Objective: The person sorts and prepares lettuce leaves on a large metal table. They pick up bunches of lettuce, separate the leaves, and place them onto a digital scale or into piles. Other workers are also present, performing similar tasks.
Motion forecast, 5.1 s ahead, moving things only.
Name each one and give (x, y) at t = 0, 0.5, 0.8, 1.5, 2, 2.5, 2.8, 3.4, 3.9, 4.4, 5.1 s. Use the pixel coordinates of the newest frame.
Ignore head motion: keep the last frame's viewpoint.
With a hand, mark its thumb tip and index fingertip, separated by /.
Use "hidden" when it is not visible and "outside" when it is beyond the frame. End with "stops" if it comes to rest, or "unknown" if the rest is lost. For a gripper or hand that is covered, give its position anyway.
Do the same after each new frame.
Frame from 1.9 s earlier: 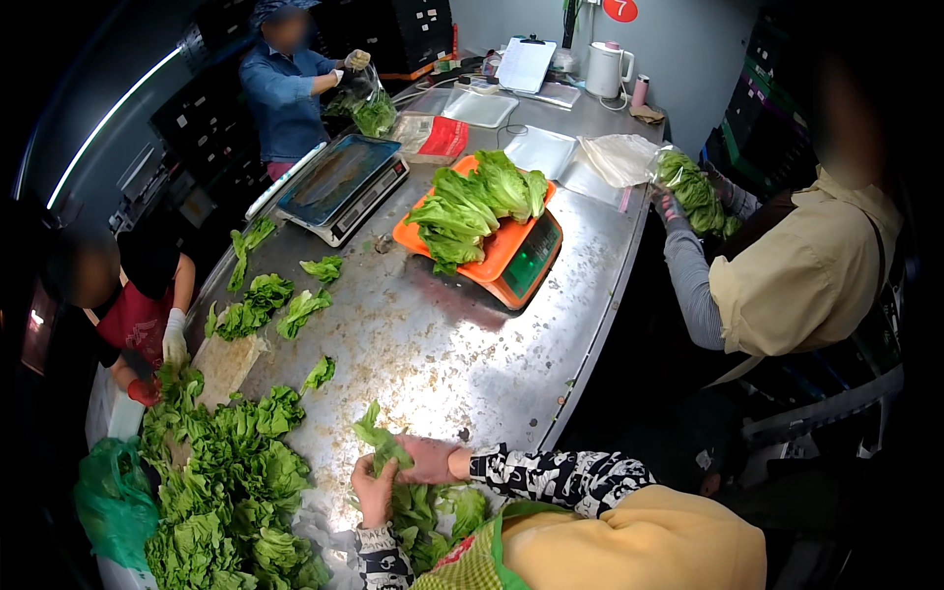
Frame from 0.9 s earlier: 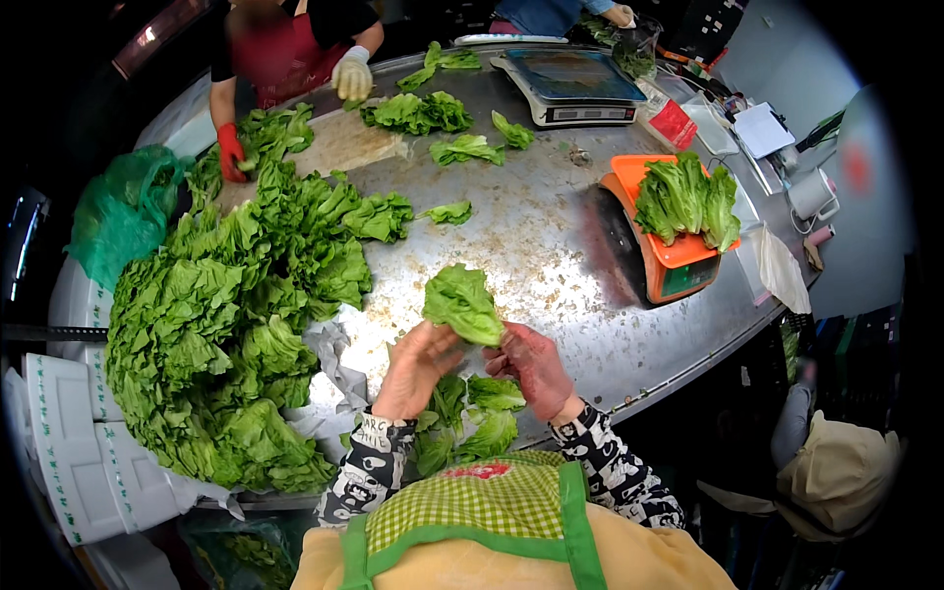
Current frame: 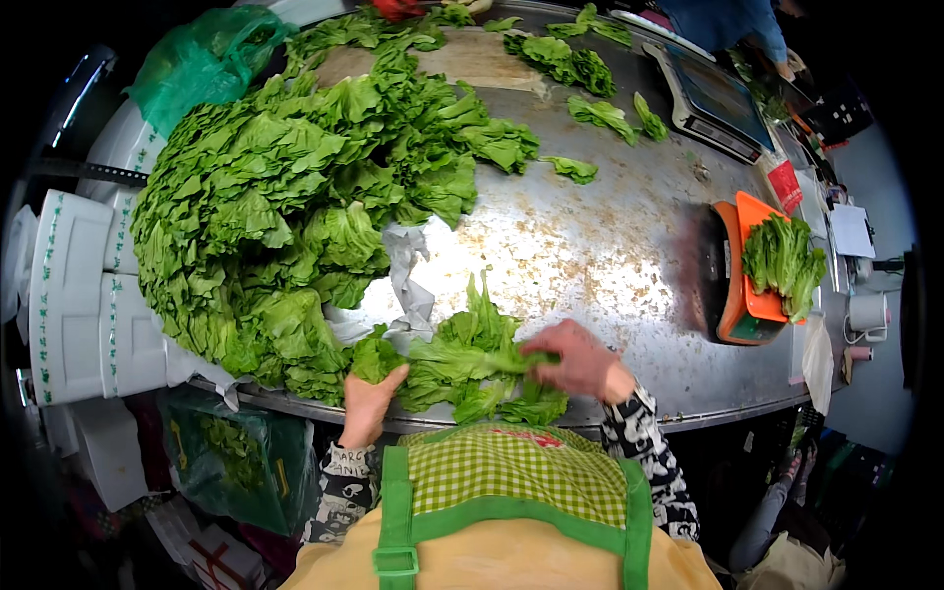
small pale lettuce head: (375, 357) (413, 272) (482, 325) (191, 494) (302, 365) (449, 284) (482, 292) (518, 286) (507, 284) (510, 273) (776, 276)
broad leafy lettuce head: hidden hidden hidden hidden (369, 244) (571, 271) stops
narrow lettuce leaf: hidden hidden hidden hidden hidden hidden hidden hidden hidden (591, 273) (633, 306)
left hand: (406, 365)/(389, 354) (439, 293)/(410, 275) (504, 353)/(489, 299) (205, 463)/(195, 468) (346, 352)/(333, 344) (477, 300)/(480, 287) (515, 313)/(514, 303) (538, 306)/(547, 293) (541, 297)/(543, 285) (533, 300)/(540, 282) (558, 293)/(550, 281)
right hand: (537, 360)/(529, 344) (517, 359)/(519, 314) (526, 349)/(519, 327) (386, 220)/(395, 203) (392, 255)/(388, 214) (590, 326)/(590, 290) (599, 320)/(616, 304) (600, 298)/(587, 298) (578, 306)/(586, 301) (573, 330)/(606, 297) (762, 298)/(792, 275)

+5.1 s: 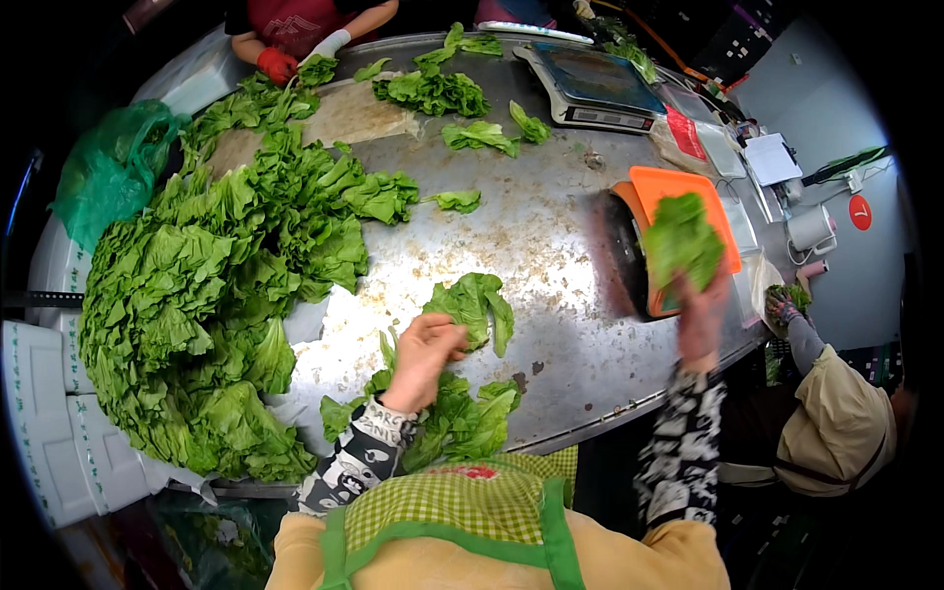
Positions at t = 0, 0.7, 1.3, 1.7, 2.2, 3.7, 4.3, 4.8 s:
small pale lettuce head: (683, 243) (712, 232) stops
broad leafy lettuce head: (472, 307) (476, 308) (450, 311) (404, 302) (381, 306) (404, 308) (409, 314) (411, 305)
left hand: (463, 330)/(456, 319) (467, 328)/(445, 321) (469, 332)/(467, 322) (422, 312)/(424, 308) (392, 309)/(407, 293) (430, 321)/(437, 312) (427, 320)/(431, 304) (430, 321)/(432, 301)
right hand: (676, 269)/(704, 233) (637, 264)/(649, 246) (479, 335)/(477, 334) (504, 332)/(501, 334) (424, 347)/(415, 320) (446, 328)/(454, 315) (470, 344)/(478, 327) (471, 326)/(472, 326)

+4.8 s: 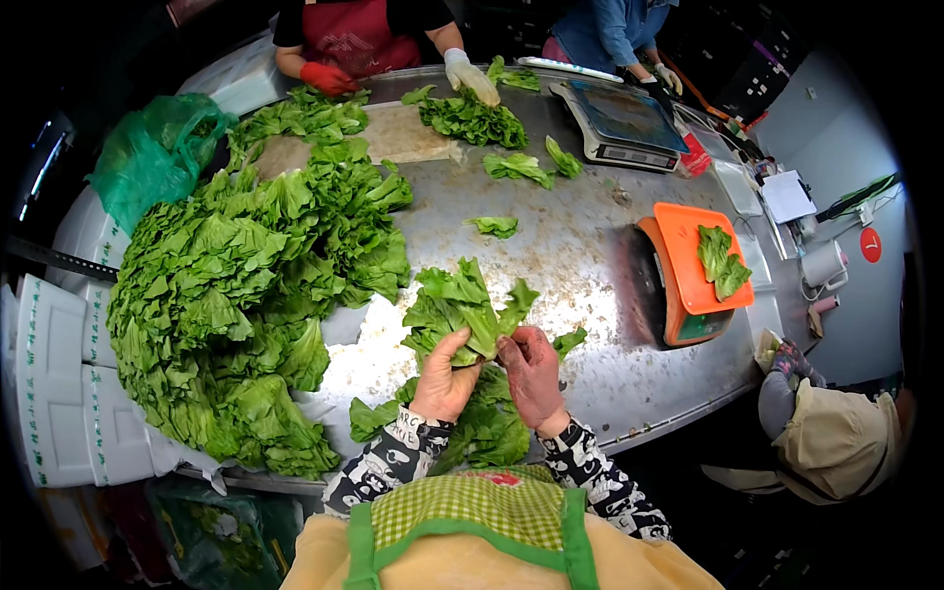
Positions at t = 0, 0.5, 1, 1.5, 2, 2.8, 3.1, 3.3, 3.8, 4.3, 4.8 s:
broad leafy lettuce head: (448, 316) (442, 305) (550, 303) (690, 230) (698, 239) stops
ruffled lettuce bunch: hidden hidden (394, 258) (394, 258) (377, 250) (502, 283) (524, 318) (524, 318) (543, 293) (485, 308) (486, 310)
left hand: (464, 332)/(465, 316) (449, 330)/(457, 316) (533, 361)/(537, 314) (508, 342)/(519, 328) (414, 274)/(395, 229) (475, 302)/(488, 293) (463, 338)/(475, 331) (470, 353)/(474, 344) (503, 361)/(509, 352) (483, 318)/(500, 316) (465, 309)/(499, 310)
right hand: (502, 340)/(503, 340) (491, 366)/(531, 309) (528, 354)/(562, 296) (673, 254)/(694, 233) (649, 288)/(661, 264) (524, 377)/(532, 348) (570, 367)/(573, 357) (596, 342)/(592, 315) (550, 336)/(558, 317) (545, 407)/(542, 383) (555, 256)/(576, 263)

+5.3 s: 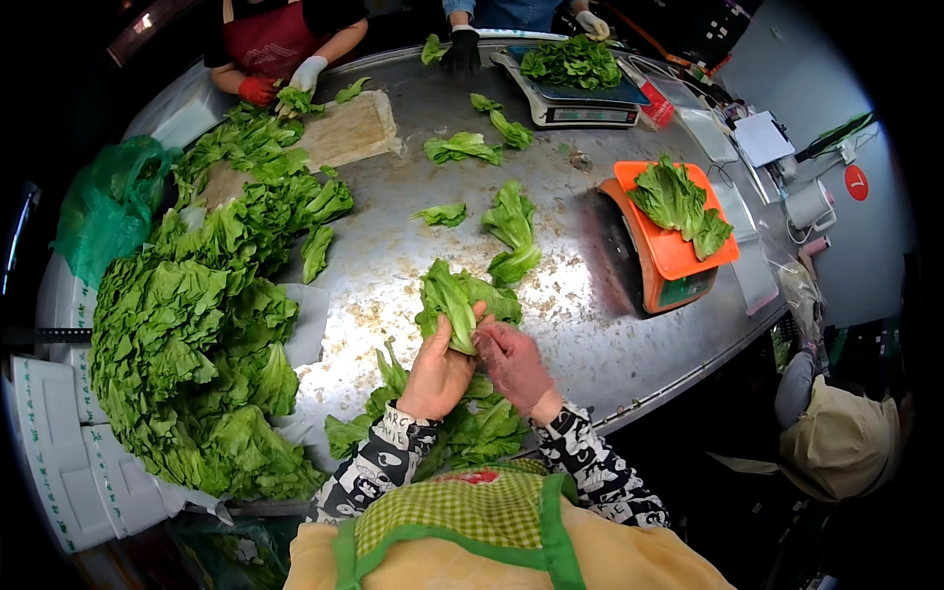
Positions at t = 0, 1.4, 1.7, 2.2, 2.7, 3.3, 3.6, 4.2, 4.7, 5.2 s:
ruffled lettuce bunch: (450, 307) (434, 294) (426, 320) (414, 342) (408, 324) (477, 310) (655, 244) (637, 249) (726, 229) (731, 232)
left hand: (441, 315)/(473, 303) (443, 314)/(460, 304) (450, 348)/(452, 332) (427, 363)/(398, 331) (412, 357)/(410, 326) (482, 360)/(483, 322) (534, 339)/(529, 292) (594, 326)/(592, 297) (541, 373)/(539, 369) (516, 381)/(514, 376)
right hand: (482, 338)/(483, 332) (485, 331)/(478, 317) (475, 364)/(474, 356) (488, 364)/(475, 358) (473, 336)/(471, 315) (487, 379)/(482, 313) (622, 292)/(672, 258) (653, 285)/(659, 239) (707, 243)/(739, 225) (713, 237)/(737, 218)

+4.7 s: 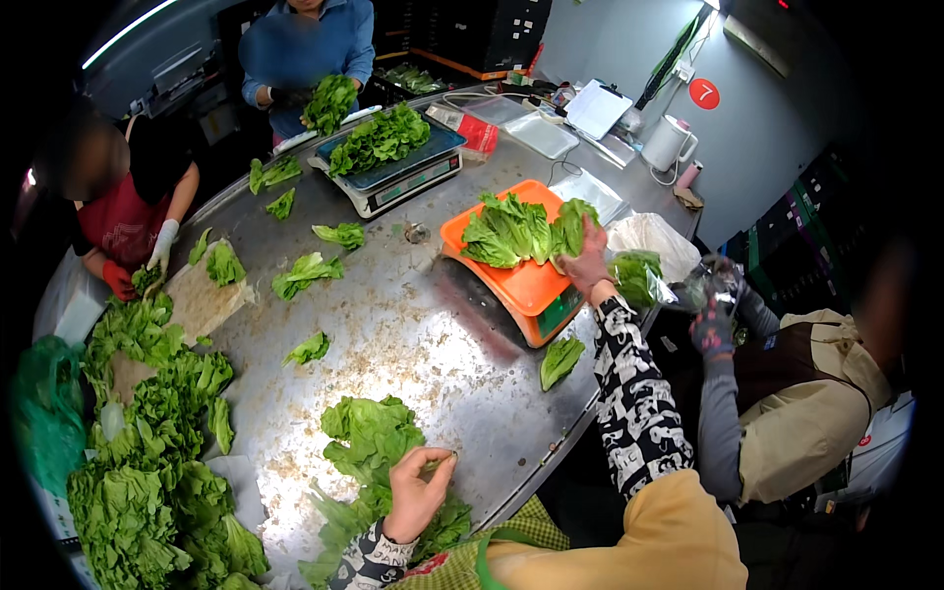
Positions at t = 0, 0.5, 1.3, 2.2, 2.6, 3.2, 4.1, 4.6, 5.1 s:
small lettuce sprig: (561, 361) (561, 361) (555, 347) (348, 450) (337, 476) (299, 505) (298, 468) (304, 457) (280, 454)
left hand: (446, 459)/(443, 457) (431, 473)/(428, 470) (405, 492)/(400, 480) (393, 444)/(395, 436) (393, 474)/(390, 461) (347, 494)/(335, 473) (336, 457)/(346, 442) (336, 461)/(355, 437) (314, 454)/(322, 442)
right hand: (562, 249)/(586, 214) (568, 237)/(585, 204) (571, 351)/(579, 335) (429, 438)/(425, 422) (407, 472)/(405, 464) (358, 412)/(363, 375) (382, 464)/(376, 449) (387, 465)/(384, 449) (412, 467)/(418, 450)

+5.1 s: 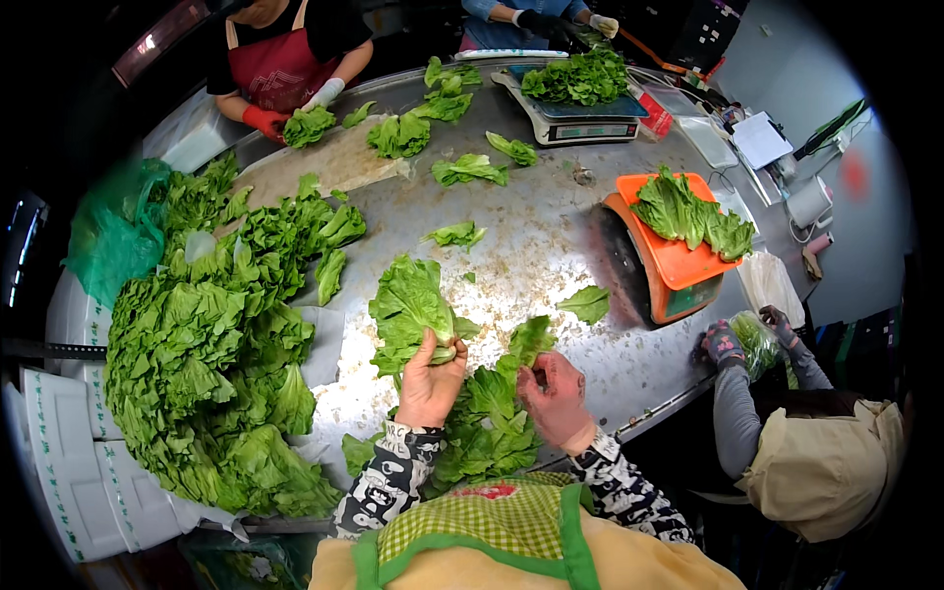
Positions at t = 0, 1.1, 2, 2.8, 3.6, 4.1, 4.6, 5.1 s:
small lettuce sprig: (413, 310) (715, 195) (721, 228) (721, 228) (721, 228) (721, 228) hidden hidden
slender lettuce head: hidden (339, 228) (338, 227) (412, 332) (426, 349) (379, 338) (307, 321) (339, 297)
left hand: (431, 331)/(440, 325) (521, 351)/(521, 339) (348, 234)/(344, 219) (409, 336)/(428, 312) (449, 353)/(456, 326) (425, 349)/(401, 314) (294, 338)/(280, 315) (374, 329)/(365, 293)
right hand: (521, 380)/(533, 366) (701, 217)/(720, 194) (563, 379)/(564, 352) (461, 349)/(468, 327) (485, 350)/(484, 345) (511, 332)/(502, 335) (456, 404)/(459, 390) (486, 389)/(486, 308)

